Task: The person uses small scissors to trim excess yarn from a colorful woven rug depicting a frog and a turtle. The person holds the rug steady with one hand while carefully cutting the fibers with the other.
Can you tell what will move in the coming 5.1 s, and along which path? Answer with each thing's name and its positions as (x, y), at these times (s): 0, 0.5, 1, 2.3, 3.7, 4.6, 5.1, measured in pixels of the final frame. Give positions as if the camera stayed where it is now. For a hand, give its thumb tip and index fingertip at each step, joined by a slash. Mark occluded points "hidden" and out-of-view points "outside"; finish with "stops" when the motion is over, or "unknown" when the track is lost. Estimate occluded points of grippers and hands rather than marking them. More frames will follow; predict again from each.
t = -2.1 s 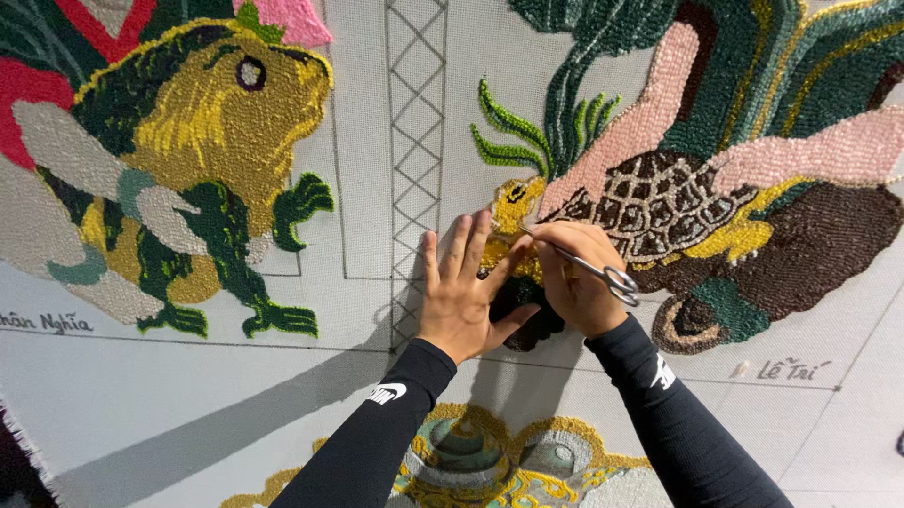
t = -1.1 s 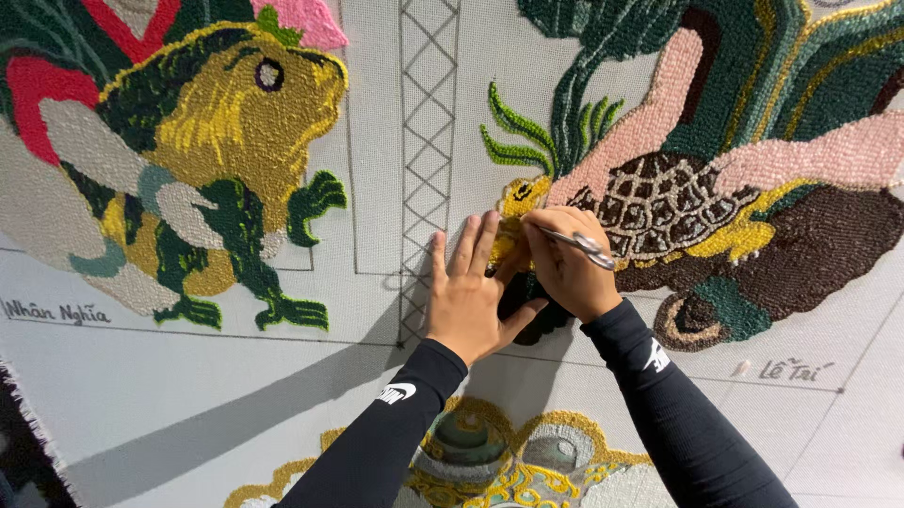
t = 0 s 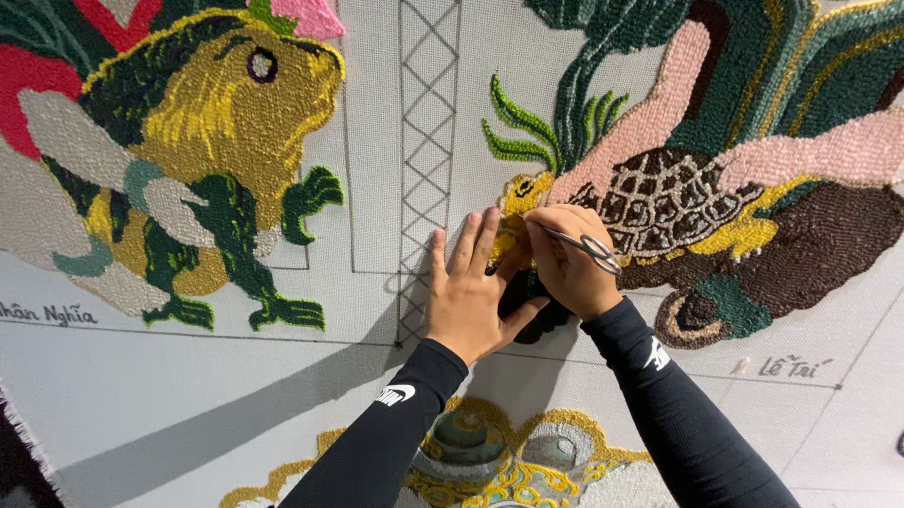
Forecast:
small metal scissors: (573, 243) (584, 243) (585, 244) (600, 237) (590, 245) (584, 247) (574, 245)
left hand: (530, 308)/(493, 278) (538, 301)/(526, 234) stops

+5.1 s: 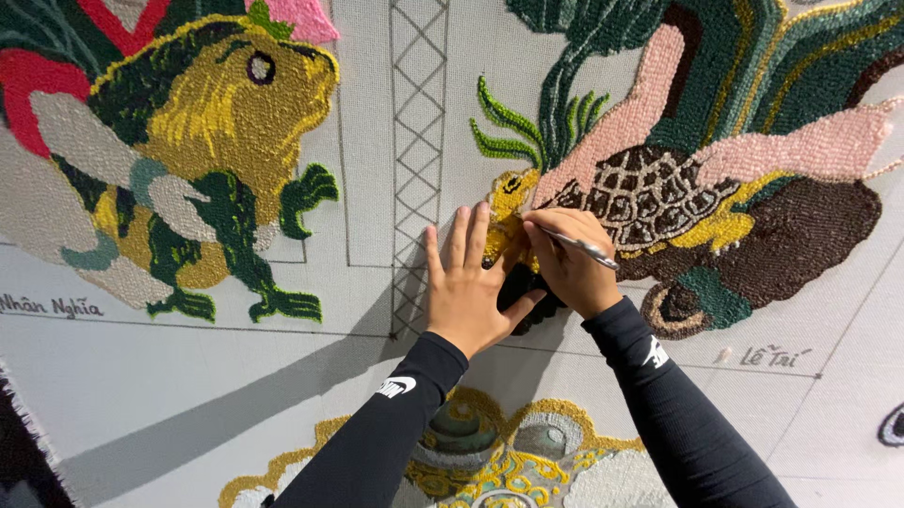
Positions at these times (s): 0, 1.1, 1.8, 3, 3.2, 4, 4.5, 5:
small metal scissors: (571, 243) (580, 242) (615, 247) (584, 249) (574, 249) (593, 267) (565, 261) (563, 261)
left hand: (540, 294)/(520, 228) (542, 294)/(525, 228) (540, 294)/(532, 226) (542, 298)/(530, 233) (537, 299)/(513, 248) (525, 313)/(518, 253) stops
right hand: (530, 226)/(530, 217) (537, 225)/(535, 216) (575, 235)/(580, 221) (550, 242)/(551, 226) (544, 237)/(544, 223) (554, 250)/(557, 237) (533, 249)/(534, 237) (533, 248)/(533, 236)

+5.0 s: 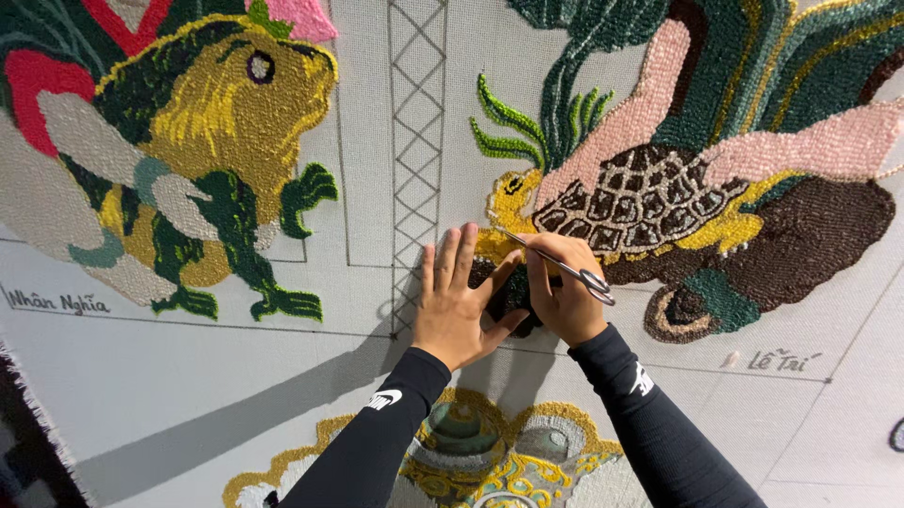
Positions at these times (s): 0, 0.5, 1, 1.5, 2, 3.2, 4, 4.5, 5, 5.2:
small metal scissors: (561, 267) (554, 260) (557, 261) (549, 249) (556, 255) (550, 259) (551, 258) (564, 273) (555, 290) (559, 288)
right hand: (531, 252)/(531, 241) (522, 244)/(524, 235) (524, 248)/(526, 237) (516, 238)/(517, 228) (523, 245)/(526, 234) (518, 246)/(518, 239) (517, 243)/(520, 235) (530, 251)/(530, 245) (523, 271)/(525, 262) (525, 268)/(527, 258)

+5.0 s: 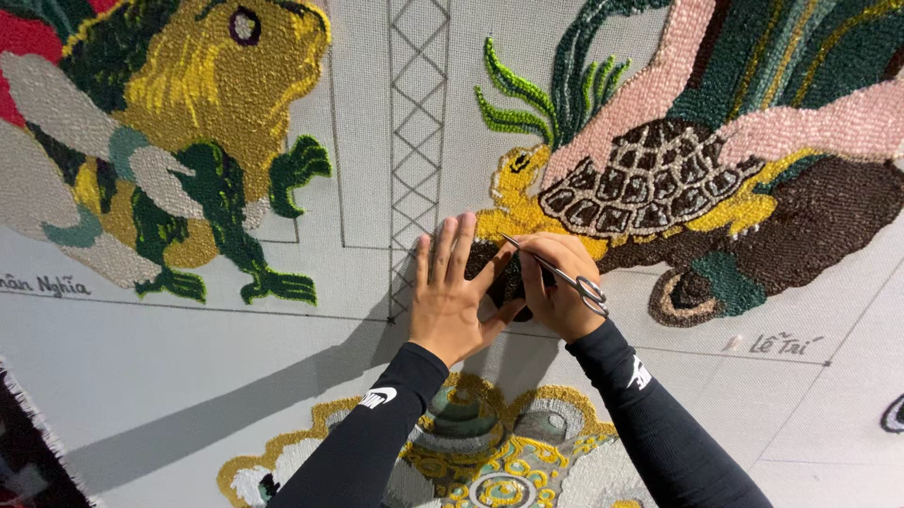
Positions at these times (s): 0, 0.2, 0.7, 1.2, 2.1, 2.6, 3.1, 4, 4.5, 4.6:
small metal scissors: (559, 274) (563, 272) (556, 268) (549, 269) (545, 259) (542, 261) (641, 295) (590, 283) (583, 270) (589, 276)
left hand: (519, 304)/(511, 239) (518, 303)/(512, 242) (520, 307)/(501, 248) (510, 310)/(503, 248) (520, 306)/(507, 244) (506, 311)/(477, 281) (531, 313)/(520, 249) (538, 317)/(533, 251) (537, 310)/(530, 250) (540, 309)/(533, 249)
right hand: (525, 253)/(527, 244) (528, 250)/(530, 239) (521, 242)/(521, 234) (510, 247)/(512, 238) (508, 240)/(507, 231) (504, 240)/(502, 230) (602, 270)/(601, 263) (554, 262)/(555, 253) (548, 253)/(549, 244) (551, 255)/(552, 246)

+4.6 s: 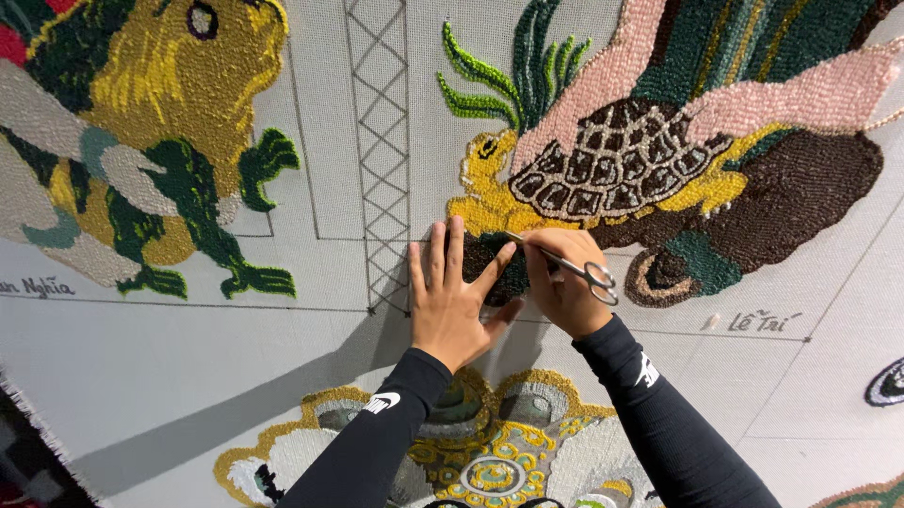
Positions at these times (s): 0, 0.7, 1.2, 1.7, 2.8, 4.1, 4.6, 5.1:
small metal scissors: (568, 265) (548, 253) (555, 252) (547, 246) (549, 252) (550, 256) (579, 260) (581, 248)
left hand: (522, 301)/(513, 241) (520, 303)/(509, 238) (519, 304)/(503, 241) (517, 299)/(502, 237) (517, 301)/(503, 240) (518, 302)/(502, 240) (517, 309)/(508, 243) (527, 288)/(507, 218)
right hand: (529, 246)/(530, 236) (510, 236)/(509, 227) (516, 237)/(516, 228) (508, 230)/(507, 223) (511, 233)/(510, 229) (511, 236)/(509, 229) (535, 236)/(536, 230) (538, 224)/(538, 218)

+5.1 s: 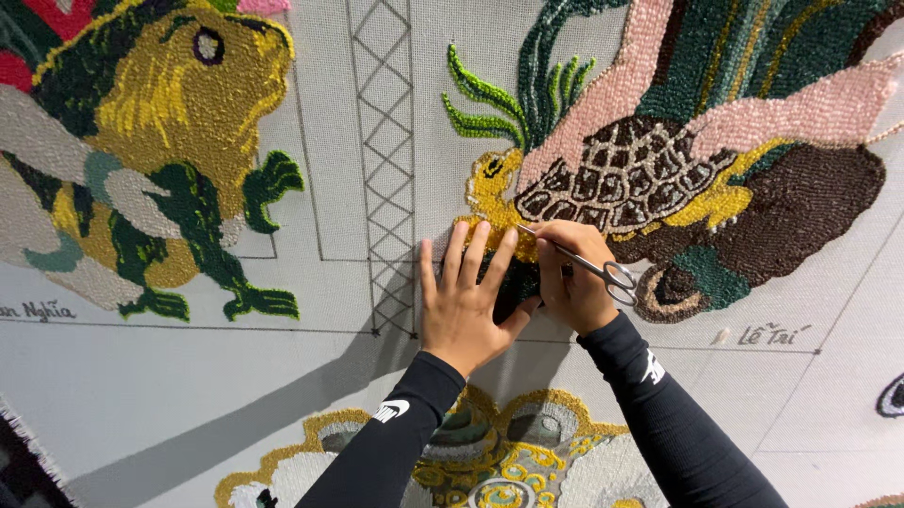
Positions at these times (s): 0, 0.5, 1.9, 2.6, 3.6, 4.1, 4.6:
small metal scissors: (585, 264) (569, 258) (548, 250) (549, 254) (551, 254) (553, 252) (545, 251)
left hand: (532, 303)/(511, 234) (525, 296)/(505, 230) (514, 297)/(488, 240) (517, 300)/(493, 238) (516, 303)/(495, 234) (518, 300)/(490, 227) (517, 294)/(486, 222)
right hand: (542, 240)/(541, 234) (528, 234)/(526, 229) (509, 231)/(507, 224) (510, 236)/(507, 228) (514, 235)/(512, 228) (517, 232)/(513, 225) (506, 232)/(506, 224)

